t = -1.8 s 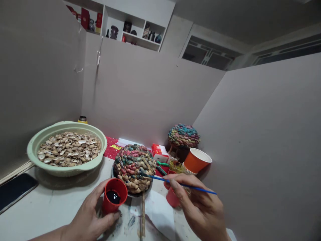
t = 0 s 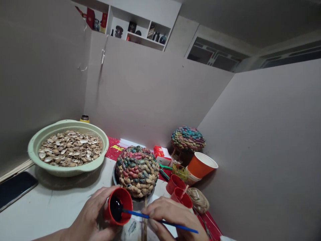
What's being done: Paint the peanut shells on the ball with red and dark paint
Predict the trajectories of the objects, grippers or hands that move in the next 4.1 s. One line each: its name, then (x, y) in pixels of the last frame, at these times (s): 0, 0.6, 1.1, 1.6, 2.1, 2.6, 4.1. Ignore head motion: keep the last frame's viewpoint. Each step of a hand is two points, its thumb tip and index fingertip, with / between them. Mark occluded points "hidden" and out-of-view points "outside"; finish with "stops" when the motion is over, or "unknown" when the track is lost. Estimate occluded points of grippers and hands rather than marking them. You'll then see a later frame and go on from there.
blue paintbrush: (162, 213) (153, 227) (156, 226) (197, 197) (190, 186) (189, 184) (189, 173)
red cup of dark paint: (119, 206) (119, 209) (118, 204) (116, 200) (116, 200) (114, 199) (112, 198)
left hand: (116, 219)/(119, 192) (115, 220)/(120, 192) (115, 216)/(118, 189) (113, 214)/(115, 186) (113, 212)/(114, 185) (113, 211)/(113, 185) (112, 208)/(111, 181)

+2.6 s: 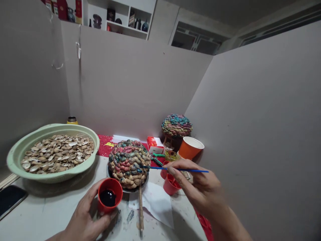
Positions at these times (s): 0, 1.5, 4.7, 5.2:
blue paintbrush: (175, 169) (175, 159) (175, 162) (263, 177)
right hand: (171, 169)/(168, 170) (175, 157)/(172, 158) (173, 163)/(166, 160) (262, 176)/(245, 173)

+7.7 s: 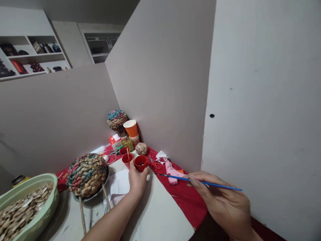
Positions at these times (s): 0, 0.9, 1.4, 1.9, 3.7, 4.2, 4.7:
blue paintbrush: (197, 181) hidden hidden (114, 178) (124, 173) stops
left hand: (144, 162)/(140, 158) (149, 172)/(139, 159) outside/(81, 226) (100, 219)/(111, 212) unknown

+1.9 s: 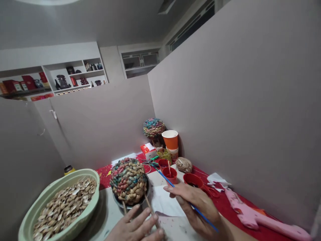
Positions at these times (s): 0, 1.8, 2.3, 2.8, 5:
blue paintbrush: (180, 192) (187, 188) (183, 189) (183, 190) (183, 193)
right hand: (178, 197)/(167, 190) (182, 188)/(174, 185) (181, 190)/(172, 185) (182, 191)/(172, 185) (182, 194)/(173, 188)

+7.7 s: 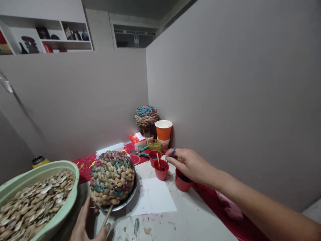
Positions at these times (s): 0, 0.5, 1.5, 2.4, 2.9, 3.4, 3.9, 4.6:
blue paintbrush: (169, 158) (164, 161) (162, 162) (148, 164) (148, 164) (154, 169) (154, 176) (154, 184)
right hand: (166, 157)/(167, 164) (162, 163)/(169, 170) (164, 157)/(165, 159) (148, 160)/(149, 163) (148, 161)/(149, 164) (151, 170)/(146, 167) (153, 177)/(146, 175) (153, 185)/(145, 183)

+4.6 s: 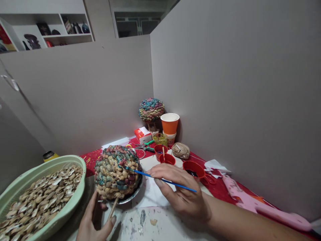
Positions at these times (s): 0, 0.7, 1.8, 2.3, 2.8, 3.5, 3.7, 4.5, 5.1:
blue paintbrush: (160, 179) (164, 186) (162, 188) (164, 189) (165, 189) (164, 187) (171, 188) (173, 181) (169, 184)
right hand: (159, 180)/(151, 178) (162, 186)/(152, 186) (161, 189)/(151, 189) (163, 191)/(152, 186) (165, 192)/(153, 188) (164, 190)/(153, 185) (166, 191)/(156, 186) (166, 181)/(157, 180) (165, 185)/(157, 185)

